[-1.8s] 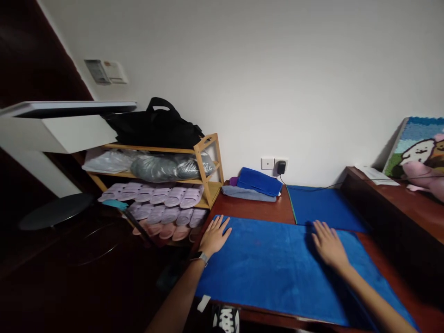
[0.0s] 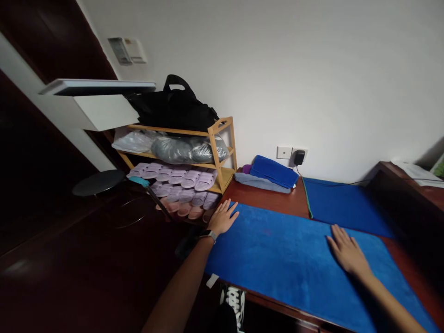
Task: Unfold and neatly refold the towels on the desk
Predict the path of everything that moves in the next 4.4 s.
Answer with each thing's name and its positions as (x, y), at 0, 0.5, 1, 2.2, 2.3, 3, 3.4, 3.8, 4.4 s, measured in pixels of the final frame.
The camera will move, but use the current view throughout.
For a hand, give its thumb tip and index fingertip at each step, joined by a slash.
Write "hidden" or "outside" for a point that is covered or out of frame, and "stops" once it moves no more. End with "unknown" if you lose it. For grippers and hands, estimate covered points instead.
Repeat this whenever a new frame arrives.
left hand: (238, 213)/(237, 203) (237, 211)/(237, 202) (237, 211)/(237, 202) (227, 252)/(233, 236) (228, 252)/(234, 236) (225, 250)/(233, 235) (318, 303)/(312, 292) outside outside/(413, 314)
right hand: (331, 240)/(334, 228) (367, 246)/(371, 235) (297, 240)/(301, 226) (337, 275)/(339, 253) unknown

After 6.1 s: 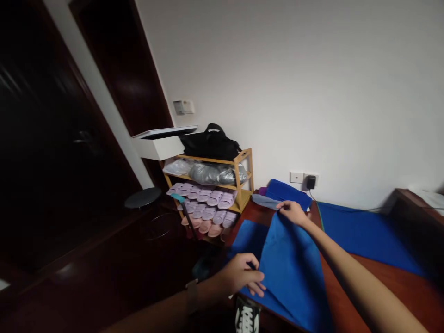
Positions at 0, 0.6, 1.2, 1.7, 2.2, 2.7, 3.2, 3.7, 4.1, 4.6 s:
bright blue towel: (291, 268) (260, 266) (259, 266) (261, 261) (248, 251) (285, 297) (308, 320) (302, 309) (312, 324) (340, 329)
right hand: (281, 210)/(277, 209) (247, 226)/(244, 226) (246, 225)/(243, 223) (250, 220)/(247, 218) (292, 211)/(289, 201) (372, 251)/(362, 242) outside/(425, 284) (428, 297)/(413, 287) outside/(430, 296) outside

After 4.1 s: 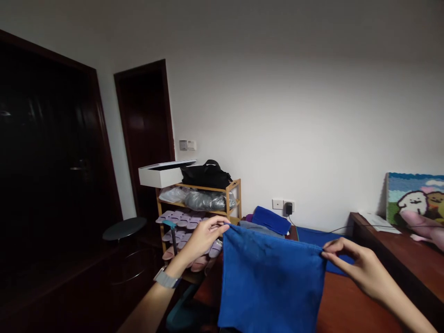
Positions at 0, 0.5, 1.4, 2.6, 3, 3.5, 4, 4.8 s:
bright blue towel: (271, 282) (283, 278) (298, 285) (270, 287) (272, 291) stops
left hand: (230, 225)/(231, 224) (236, 234)/(238, 234) (263, 282)/(258, 280) (228, 292)/(223, 303) (232, 285)/(227, 288) (292, 271)/(291, 260) (262, 257)/(261, 248) (267, 268)/(265, 255)
right hand: (324, 254)/(326, 256) (340, 252)/(333, 237) (289, 221)/(286, 217) (302, 282)/(303, 274) (292, 268)/(299, 260) (295, 272)/(301, 263) stops

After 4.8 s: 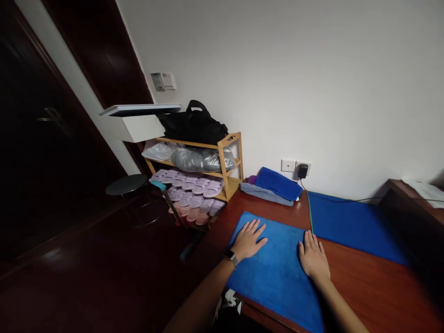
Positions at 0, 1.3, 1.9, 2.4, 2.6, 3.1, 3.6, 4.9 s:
left hand: (267, 240)/(266, 224) (260, 229)/(258, 216) (287, 237)/(287, 225) (257, 223)/(256, 214) (260, 221)/(259, 213) (284, 244)/(282, 229) (257, 234)/(254, 220) (243, 259)/(243, 239)

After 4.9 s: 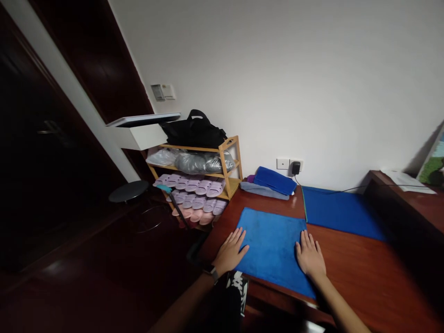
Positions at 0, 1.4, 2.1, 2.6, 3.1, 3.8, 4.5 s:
left hand: (247, 247)/(245, 231) (248, 262)/(250, 242) (245, 255)/(246, 237) (283, 269)/(285, 247) (244, 254)/(244, 235) (243, 237)/(240, 224) (255, 223)/(251, 210)
right hand: (296, 243)/(302, 232) (295, 268)/(301, 253) (297, 271)/(304, 255) (297, 273)/(301, 256) (298, 261)/(302, 248) (294, 245)/(300, 233) (295, 238)/(299, 229)

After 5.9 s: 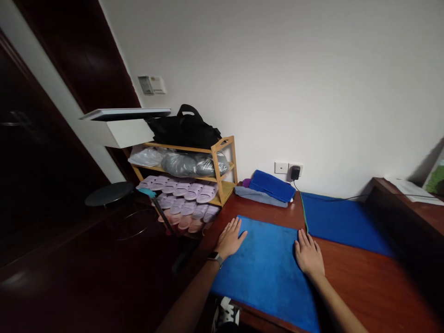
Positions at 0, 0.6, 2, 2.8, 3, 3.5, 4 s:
dark blue towel with green trim: (342, 222) (342, 222) (342, 222) (342, 222) (342, 222) (342, 222) (343, 232)
left hand: (246, 231)/(241, 219) (251, 227)/(247, 216) (249, 230)/(245, 218) (272, 259)/(270, 241) (246, 252)/(245, 234) (229, 248)/(230, 232) (225, 248)/(229, 236)
right hand: (297, 242)/(300, 231) (295, 243)/(300, 232) (297, 244)/(301, 233) (294, 257)/(298, 243) (292, 255)/(297, 242) (310, 233)/(308, 224) (306, 252)/(309, 237)

